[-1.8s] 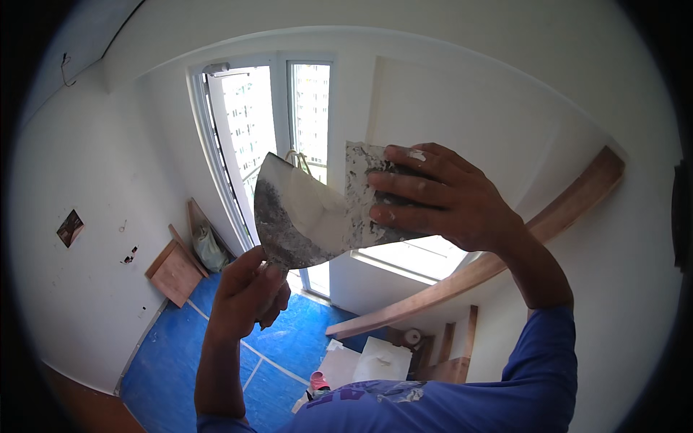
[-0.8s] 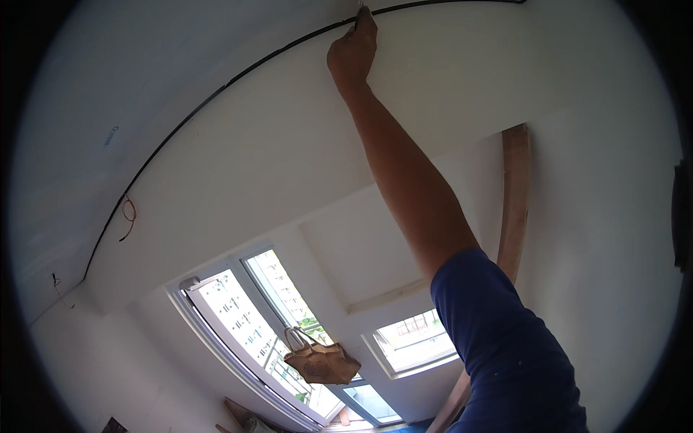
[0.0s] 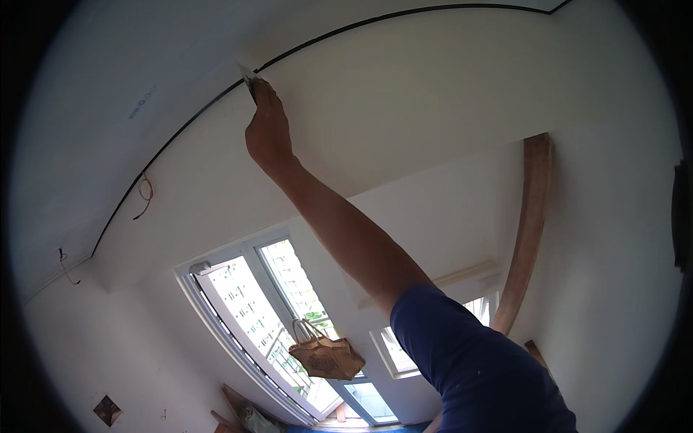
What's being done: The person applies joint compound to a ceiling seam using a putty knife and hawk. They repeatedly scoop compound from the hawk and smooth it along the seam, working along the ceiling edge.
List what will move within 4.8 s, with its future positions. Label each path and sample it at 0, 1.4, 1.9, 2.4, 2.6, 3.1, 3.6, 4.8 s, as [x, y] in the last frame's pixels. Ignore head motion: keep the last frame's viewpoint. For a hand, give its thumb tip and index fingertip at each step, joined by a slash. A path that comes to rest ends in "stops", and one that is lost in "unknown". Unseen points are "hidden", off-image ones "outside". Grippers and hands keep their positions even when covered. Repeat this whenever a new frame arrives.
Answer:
wide putty knife with wooden handle: hidden hidden [333, 386] [348, 377] [349, 379] [367, 369] [358, 376] [312, 409]
flat rectangular metal scraper: [250, 80] [221, 113] [350, 362] [488, 86] [510, 52] [497, 14] [451, 7] [263, 65]
left hand: outside outside [333, 421]/[332, 415] [338, 414]/[341, 415] [343, 424]/[341, 431] [366, 414]/[367, 415] [356, 419]/[357, 424] outside
right hand: [265, 109]/[266, 76] [234, 143]/[233, 113] [371, 366]/[338, 366] [506, 92]/[507, 85] [521, 52]/[528, 65] [513, 25]/[509, 19] [471, 17]/[460, 9] [281, 74]/[286, 74]

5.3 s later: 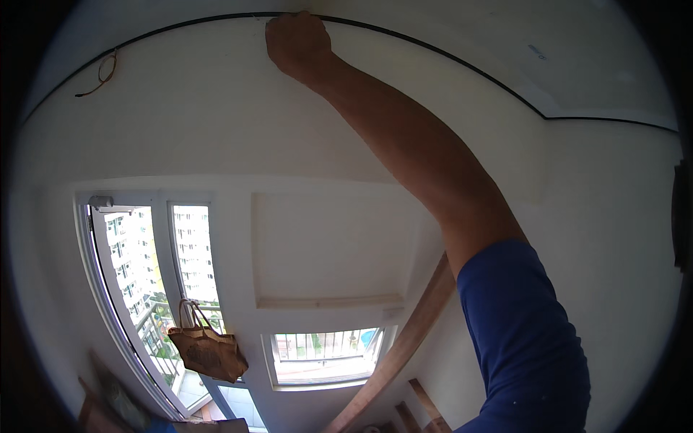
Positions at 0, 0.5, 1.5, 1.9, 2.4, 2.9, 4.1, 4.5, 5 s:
wide putty knife with wooden handle: [213, 427] [282, 393] [391, 381] [431, 390] [403, 374] [414, 386] hidden hidden hidden
flat rectangular metal scraper: [271, 15] [328, 308] [456, 358] [447, 373] [472, 350] [459, 361] [553, 114] [539, 104] [544, 107]
left hand: outside [273, 428]/[278, 424] [386, 403]/[386, 393] [419, 408]/[425, 405] [407, 397]/[404, 394] [404, 407]/[407, 388] [382, 389]/[376, 381] stops
right hand: [284, 40]/[287, 40] [357, 325]/[338, 310] [469, 362]/[461, 357] [464, 376]/[454, 363] [482, 355]/[474, 349] [468, 357]/[458, 359] [546, 113]/[552, 110] [532, 112]/[540, 107] [538, 108]/[544, 106]

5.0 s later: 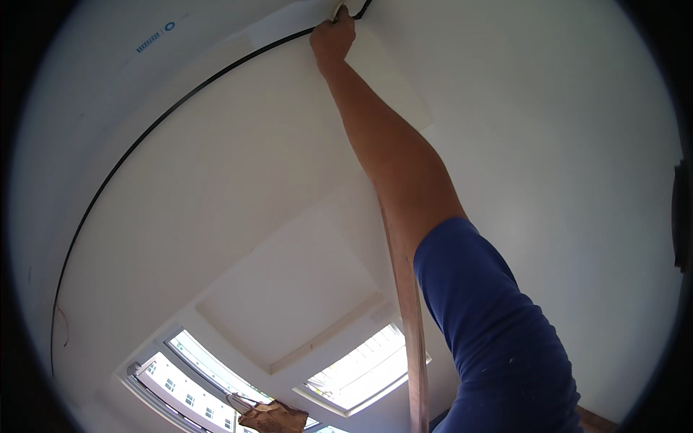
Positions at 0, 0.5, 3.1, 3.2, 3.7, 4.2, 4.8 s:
wide putty knife with wooden handle: hidden hidden [164, 259] [176, 229] [175, 180] stops
flat rectangular metal scraper: [339, 11] [347, 19] [364, 81] [366, 52] outside outside outside
left hand: outside/[327, 432] outside [155, 296]/[172, 293] [161, 257]/[177, 262] [155, 209]/[164, 215] stops
right hand: [330, 22]/[340, 10] [342, 35]/[350, 19] [368, 90]/[364, 81] [366, 61]/[363, 52] outside outside outside

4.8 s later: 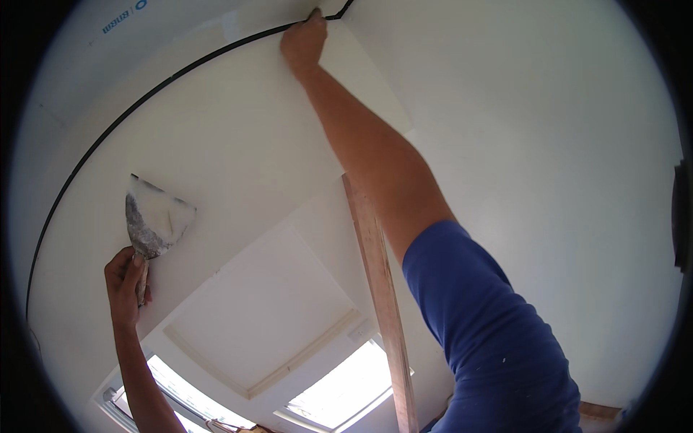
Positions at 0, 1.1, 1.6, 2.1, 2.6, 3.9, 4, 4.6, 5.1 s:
wide putty knife with wooden handle: [155, 223] [154, 222] [154, 223] [154, 223] [155, 222] [318, 344] [314, 343] [127, 242] [123, 214]
flat rectangular metal scraper: [314, 14] [271, 21] [310, 31] [327, 16] [220, 43] [356, 344] [355, 343] [356, 102] [335, 16]
left hand: [138, 254]/[145, 256] [138, 255]/[146, 254] [138, 255]/[145, 253] [139, 255]/[145, 253] [139, 254]/[146, 254] [305, 374]/[310, 364] [303, 372]/[306, 361] [123, 282]/[127, 269] [116, 248]/[121, 240]
right hand: [300, 24]/[311, 12] [256, 41]/[278, 17] [303, 51]/[317, 28] [315, 28]/[323, 12] [208, 76]/[228, 47] [380, 362]/[355, 356] [377, 361]/[352, 354] [358, 112]/[357, 109] [330, 27]/[331, 18]

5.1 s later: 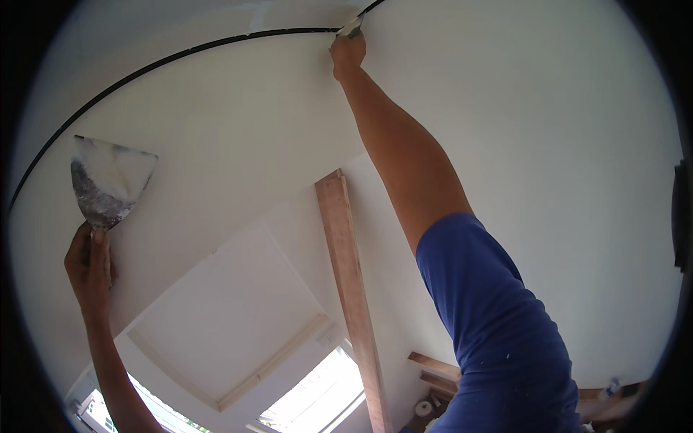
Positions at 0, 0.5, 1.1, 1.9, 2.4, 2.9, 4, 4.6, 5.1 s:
wide putty knife with wooden handle: [108, 187] [107, 189] [108, 189] [106, 190] [108, 189] [104, 192] [108, 190] [114, 199] [82, 184]
flat rectangular metal scraper: [350, 27] [333, 18] [278, 33] [328, 21] [230, 29] [339, 35] [207, 27] [197, 127] [210, 90]
left hand: [96, 228]/[101, 221] [95, 231]/[99, 222] [96, 229]/[99, 220] [95, 232]/[98, 224] [97, 230]/[101, 223] [93, 233]/[97, 224] [96, 234]/[100, 226] [89, 241]/[100, 233] [63, 233]/[75, 219]
right hand: [344, 36]/[345, 29] [318, 29]/[323, 16] [278, 48]/[281, 34] [316, 30]/[323, 14] [218, 44]/[245, 18] [329, 47]/[331, 36] [197, 51]/[220, 20] [219, 152]/[189, 110] [255, 95]/[215, 77]

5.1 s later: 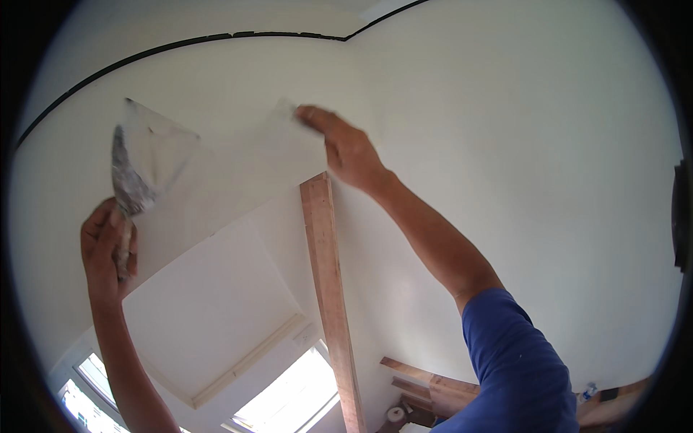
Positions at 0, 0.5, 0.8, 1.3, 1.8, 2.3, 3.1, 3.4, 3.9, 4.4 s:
wide putty knife with wooden handle: [147, 165] [147, 153] [147, 153] [144, 140] [150, 135] [236, 168] [152, 117] [172, 143] [156, 132] [159, 135]
flat rectangular metal scraper: [292, 115] [374, 40] [366, 32] [284, 37] [271, 73] [319, 165] [390, 48] [385, 49] [391, 44] [393, 42]
left hand: [117, 211]/[129, 199] [125, 193]/[130, 188] [125, 193]/[129, 189] [133, 190]/[142, 185] [144, 195]/[152, 181] [188, 215]/[197, 208] [101, 184]/[109, 163] [141, 193]/[157, 206] [115, 205]/[127, 191] [121, 193]/[134, 183]
right hand: [326, 129]/[303, 108] [364, 50]/[372, 40] [351, 41]/[358, 30] [266, 54]/[291, 34] [282, 104]/[284, 69] [343, 178]/[321, 148] [393, 60]/[394, 58] [384, 61]/[387, 60] [389, 54]/[392, 52] [391, 52]/[393, 49]

